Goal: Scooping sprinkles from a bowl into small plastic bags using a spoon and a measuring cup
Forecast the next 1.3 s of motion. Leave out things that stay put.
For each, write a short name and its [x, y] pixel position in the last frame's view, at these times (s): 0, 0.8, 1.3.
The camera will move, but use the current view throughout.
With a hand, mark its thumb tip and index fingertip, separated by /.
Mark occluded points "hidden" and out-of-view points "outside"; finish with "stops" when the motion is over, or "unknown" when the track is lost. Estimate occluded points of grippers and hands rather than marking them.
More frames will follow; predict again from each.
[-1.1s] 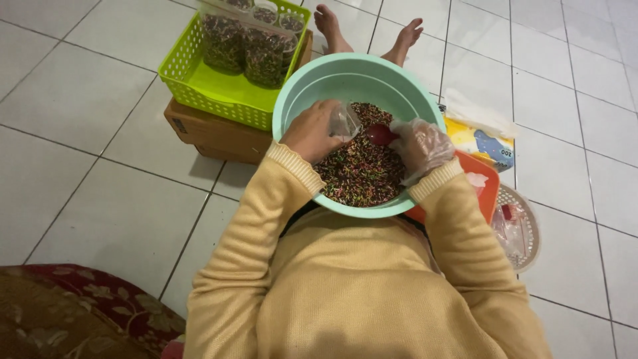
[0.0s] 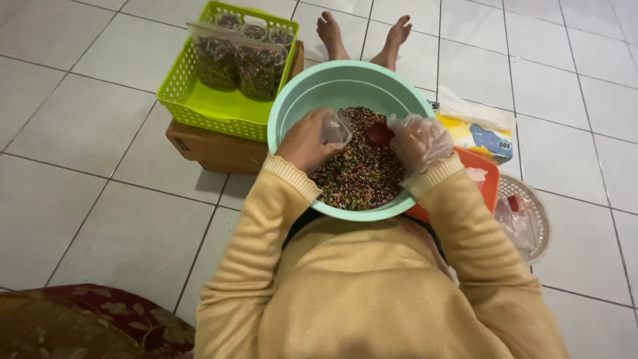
red plastic spoon: [380, 134] [359, 108] [373, 133]
right hand: [386, 113]/[401, 124] [378, 108]/[379, 102] [385, 143]/[384, 132]

